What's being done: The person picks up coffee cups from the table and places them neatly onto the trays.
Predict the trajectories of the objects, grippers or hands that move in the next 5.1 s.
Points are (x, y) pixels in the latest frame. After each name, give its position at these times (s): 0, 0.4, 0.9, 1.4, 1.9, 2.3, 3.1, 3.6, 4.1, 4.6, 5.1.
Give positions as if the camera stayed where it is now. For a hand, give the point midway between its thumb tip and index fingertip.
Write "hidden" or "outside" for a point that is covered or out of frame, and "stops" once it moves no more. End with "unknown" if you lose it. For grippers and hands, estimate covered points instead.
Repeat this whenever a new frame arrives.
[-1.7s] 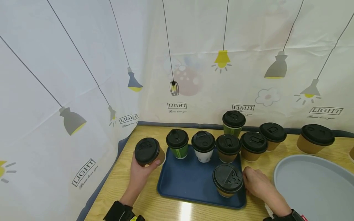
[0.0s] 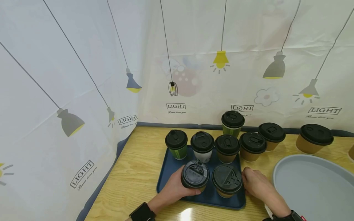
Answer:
brown paper coffee cup with black lid: (195, 176) (196, 177) (196, 177) (186, 172) (179, 161) stops
blue rectangular tray: (202, 176) (202, 176) (201, 176) (192, 172) (185, 161) stops
brown paper coffee cup with black lid: (252, 146) (252, 146) (252, 146) (252, 146) (252, 146) (252, 146) (253, 146) (252, 145) (249, 157) (230, 188) (228, 189)
left hand: (198, 173) (186, 170) (164, 163) (156, 164) (150, 158) (151, 156) (151, 157) (151, 157) (151, 157) (151, 157) (150, 155)

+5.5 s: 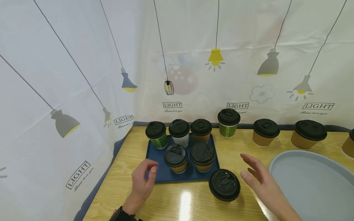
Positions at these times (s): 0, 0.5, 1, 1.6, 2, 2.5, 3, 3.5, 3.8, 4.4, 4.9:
brown paper coffee cup with black lid: (176, 159) (176, 159) (176, 159) (176, 159) (176, 159) (176, 159) (176, 159) (176, 159) (176, 159) (176, 159) (162, 158)
blue rectangular tray: (181, 160) (181, 160) (181, 160) (181, 160) (181, 160) (181, 160) (181, 160) (181, 160) (181, 160) (182, 159) (167, 158)
brown paper coffee cup with black lid: (225, 185) (225, 185) (225, 187) (221, 188) (193, 177) (156, 152) (145, 150) (151, 157) (152, 158) (153, 157) (139, 155)
left hand: (158, 161) (210, 179) (224, 180) (221, 180) (195, 169) (158, 148) (147, 145) (154, 151) (151, 153) (146, 161) (136, 161)
right hand: (238, 158) (247, 144) (247, 143) (251, 141) (249, 142) (249, 141) (249, 141) (247, 143) (241, 145) (220, 168) (204, 170)

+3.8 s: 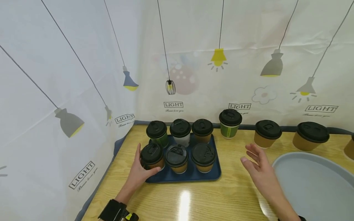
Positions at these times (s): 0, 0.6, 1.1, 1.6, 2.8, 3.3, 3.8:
brown paper coffee cup with black lid: (177, 158) (177, 158) (162, 158) (154, 157) stops
blue rectangular tray: (183, 159) (182, 159) (168, 158) (161, 157) stops
brown paper coffee cup with black lid: (153, 157) (153, 157) (139, 154) (132, 154) stops
round light grey tray: (316, 188) (316, 188) (316, 188) (316, 188) hidden hidden (271, 189)
left hand: (151, 152) (147, 160) (136, 160) (124, 157) (236, 174) (251, 171) (226, 163)
right hand: (243, 147) (220, 169) (204, 171) (203, 168) unknown

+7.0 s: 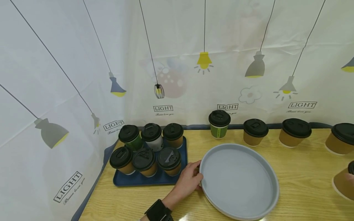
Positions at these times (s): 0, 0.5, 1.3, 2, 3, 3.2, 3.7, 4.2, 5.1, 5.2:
brown paper coffee cup with black lid: hidden (312, 156) (258, 157) (257, 158) (248, 151) (242, 148) stops

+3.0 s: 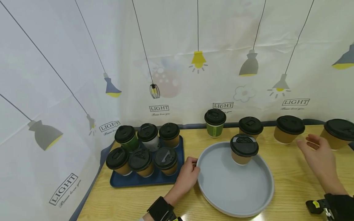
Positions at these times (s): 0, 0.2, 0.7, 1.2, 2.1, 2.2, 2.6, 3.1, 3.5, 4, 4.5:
brown paper coffee cup with black lid: (243, 149) (237, 146) stops
brown paper coffee cup with black lid: (289, 129) (289, 129) (289, 129) (288, 129) (294, 131) (295, 131) (294, 134) (285, 141) (274, 151) (265, 159) (261, 164)
right hand: (300, 136) (299, 131) (289, 122) (285, 123) (293, 126) (293, 126) (292, 130) (282, 136) (271, 146) (261, 153) (257, 158)

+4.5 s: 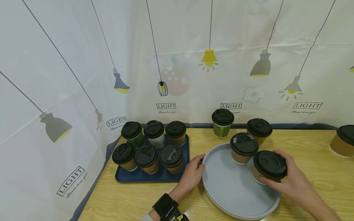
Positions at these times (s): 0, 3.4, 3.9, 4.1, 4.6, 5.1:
brown paper coffee cup with black lid: (269, 168) (250, 150) stops
brown paper coffee cup with black lid: (343, 141) hidden hidden hidden (320, 146) (289, 164)

